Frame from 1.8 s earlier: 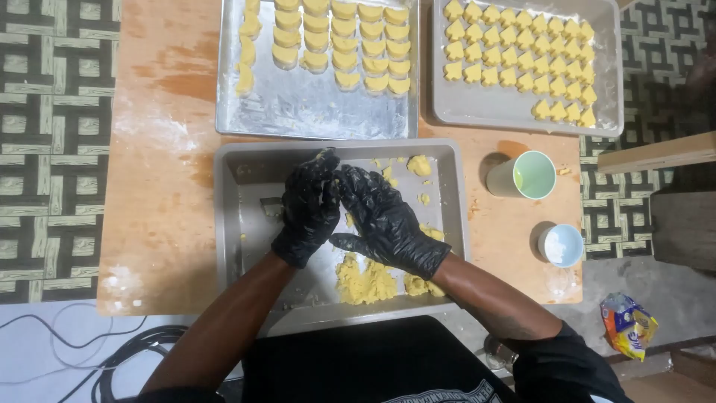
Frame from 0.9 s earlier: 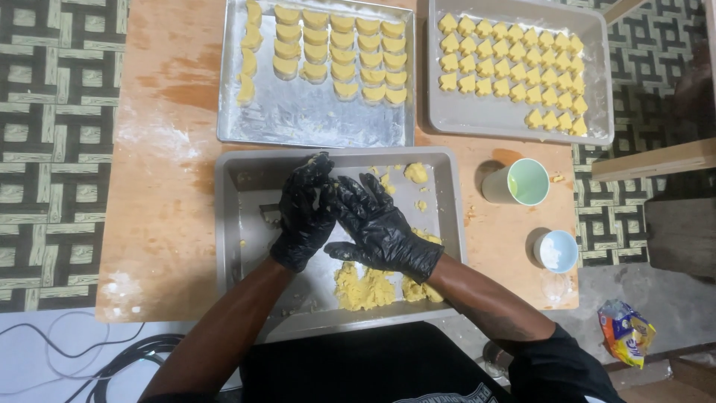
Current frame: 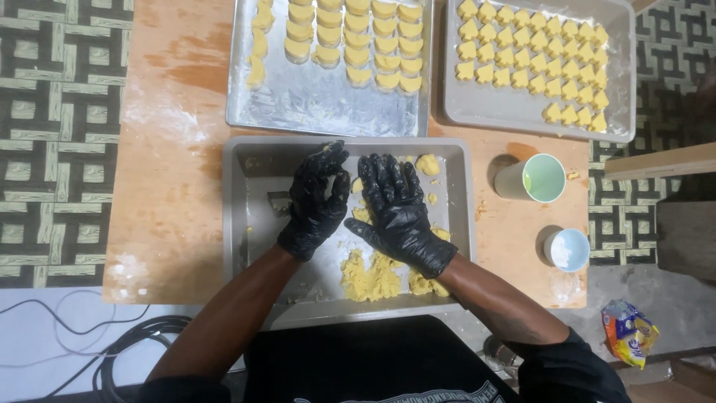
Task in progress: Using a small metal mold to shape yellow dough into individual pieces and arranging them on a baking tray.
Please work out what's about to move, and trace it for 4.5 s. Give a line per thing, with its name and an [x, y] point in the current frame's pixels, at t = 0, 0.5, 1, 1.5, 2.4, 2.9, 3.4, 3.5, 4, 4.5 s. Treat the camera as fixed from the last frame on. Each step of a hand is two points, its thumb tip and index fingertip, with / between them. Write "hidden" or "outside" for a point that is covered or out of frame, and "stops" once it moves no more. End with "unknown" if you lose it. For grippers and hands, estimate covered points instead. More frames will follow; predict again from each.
crescent-shaped metal mold: hidden hidden hidden [359, 186] [359, 183] [358, 181] [366, 179] [366, 180] [375, 172] [372, 177]
left hand: [345, 169]/[343, 154] [353, 177]/[355, 160] [365, 191]/[363, 172] [353, 199]/[353, 171] [356, 189]/[353, 168] [354, 180]/[337, 161] [352, 184]/[349, 164] [361, 190]/[357, 168] [361, 194]/[364, 179] [366, 191]/[367, 180]
right hand: [344, 224]/[359, 169] [357, 217]/[378, 165] [361, 210]/[377, 161] [375, 199]/[375, 168] [378, 207]/[376, 169] [365, 203]/[368, 174] [355, 190]/[358, 160] [356, 189]/[355, 162] [357, 179]/[361, 158] [371, 177]/[372, 153]

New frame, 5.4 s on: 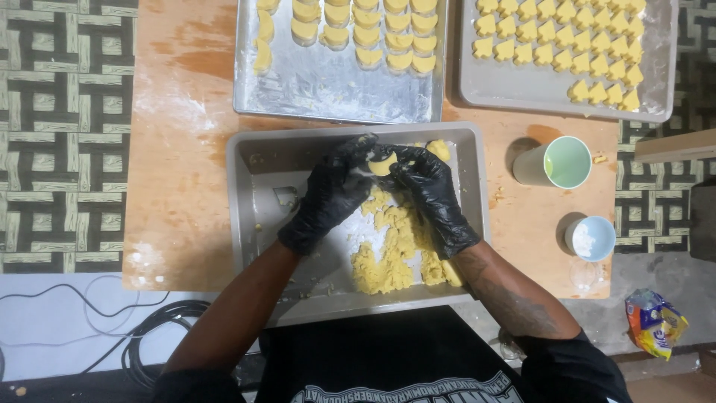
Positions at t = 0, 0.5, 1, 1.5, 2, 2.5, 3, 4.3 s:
crescent-shaped metal mold: [381, 166] [379, 168] [384, 174] [384, 174] [384, 188] [379, 192] [379, 193] [379, 187]
crescent-shaped dough piece: [381, 166] [378, 168] [384, 174] [384, 174] [388, 192] [381, 200] [381, 201] [385, 185]
left hand: [371, 160]/[369, 150] [384, 185]/[381, 156] [387, 184]/[385, 161] [387, 185]/[382, 165] [395, 214]/[394, 169] [388, 216]/[387, 177] [386, 218]/[384, 177] [392, 205]/[386, 169]
right hand: [387, 169]/[388, 154] [396, 172]/[394, 157] [378, 179]/[382, 147] [380, 181]/[382, 153] [377, 209]/[369, 161] [375, 196]/[370, 150] [370, 195]/[367, 150] [358, 206]/[360, 158]

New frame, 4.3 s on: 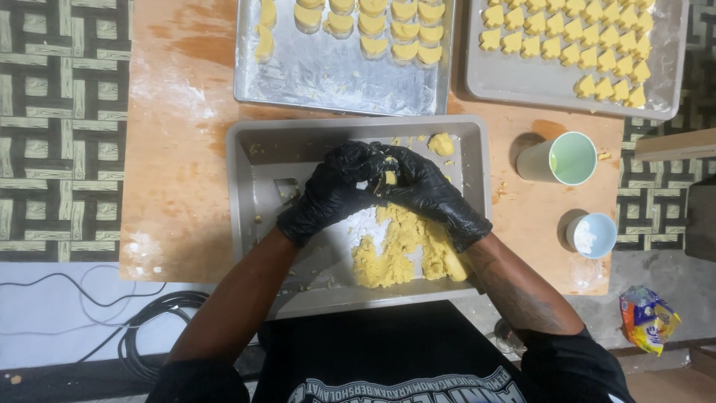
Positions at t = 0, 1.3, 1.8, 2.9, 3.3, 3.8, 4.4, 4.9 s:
crescent-shaped metal mold: [384, 180] [383, 181] [381, 180] [370, 191] [365, 195] stops
crescent-shaped dough piece: [389, 178] [386, 186] [383, 183] [379, 142] [362, 131] [351, 72] [350, 69] [347, 57]
left hand: [395, 199]/[391, 162] [394, 199]/[389, 161] [394, 196]/[390, 161] [382, 162]/[377, 132] [369, 149]/[357, 122] [347, 80]/[340, 54] [372, 105]/[352, 81] [377, 92]/[354, 63]
right hand: [362, 199]/[365, 151] [373, 181]/[371, 143] [371, 179]/[369, 148] [424, 139]/[398, 119] [416, 139]/[383, 117] [436, 155]/[395, 137] [379, 148]/[382, 95] [383, 157]/[375, 111]

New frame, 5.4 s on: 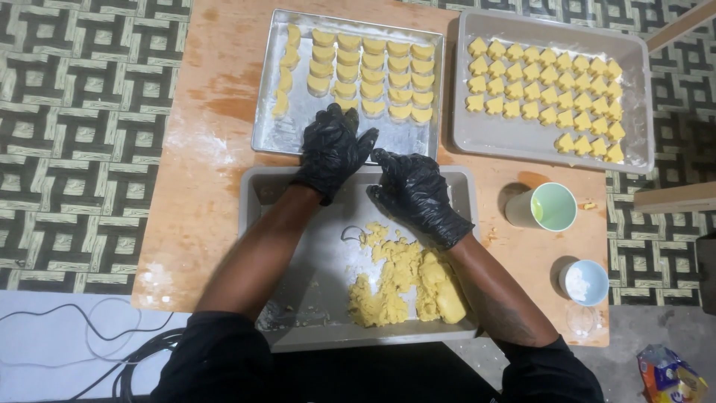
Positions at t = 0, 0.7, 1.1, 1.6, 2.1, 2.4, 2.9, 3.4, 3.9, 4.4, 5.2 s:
left hand: [372, 134]/[354, 111] [356, 145]/[345, 138] [342, 202]/[340, 194] [346, 219]/[342, 219] [344, 213]/[341, 204] [342, 212]/[345, 205] [344, 218]/[347, 210] [340, 216]/[345, 204] [342, 214]/[345, 200] stops
right hand: [376, 196]/[371, 154] [393, 201]/[388, 166] [419, 215]/[414, 197] [401, 208]/[400, 193] [479, 201]/[469, 186] [576, 203]/[552, 197] [597, 203]/[603, 205] [578, 204]/[554, 204] [581, 192]/[561, 206] [591, 192]/[587, 204] [427, 196]/[427, 194]

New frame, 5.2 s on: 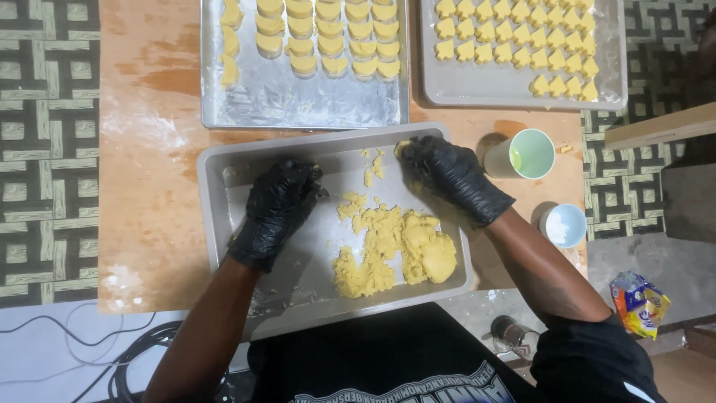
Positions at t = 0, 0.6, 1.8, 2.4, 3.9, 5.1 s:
large mass of yellow dough: [395, 250] [395, 250] [374, 264] [396, 250] [375, 261] [379, 209]
small ball of yellow dough: [403, 149] [377, 168] hidden hidden hidden hidden
left hand: [322, 191]/[318, 168] [321, 185]/[319, 176] [287, 169]/[289, 159] [266, 164]/[265, 166] [274, 166]/[272, 160] [281, 167]/[277, 158]
right hand: [406, 158]/[406, 156] [376, 181]/[368, 165] [359, 245]/[350, 213] [327, 273]/[324, 247] [373, 288]/[335, 244] [373, 155]/[349, 154]

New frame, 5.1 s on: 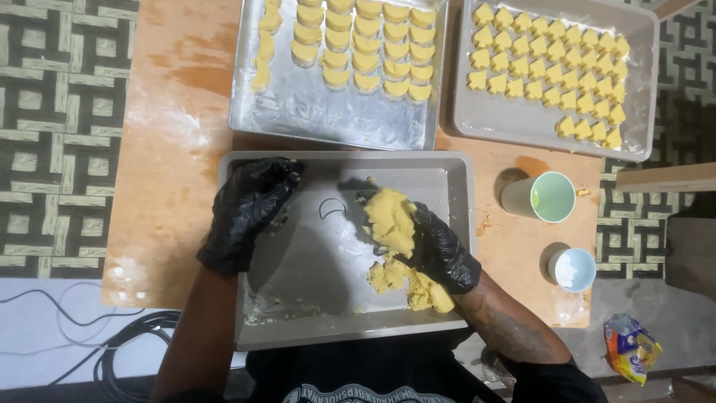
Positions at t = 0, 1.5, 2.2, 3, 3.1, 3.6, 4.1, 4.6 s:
large mass of yellow dough: [397, 241] [401, 259] [395, 262] [391, 268] [394, 269] [391, 270] [389, 256] [391, 244]
left hand: [303, 186]/[299, 175] [362, 180]/[362, 162] [361, 184]/[360, 161] [360, 188]/[361, 165] [359, 189]/[360, 168] [353, 185]/[351, 180] [355, 179]/[354, 177] [357, 176]/[353, 182]
right hand: [399, 188]/[372, 181] [379, 239]/[383, 213] [356, 269]/[354, 210] [367, 245]/[361, 221] [373, 245]/[367, 215] [351, 229]/[354, 196] [395, 284]/[400, 207] [399, 244]/[401, 202]

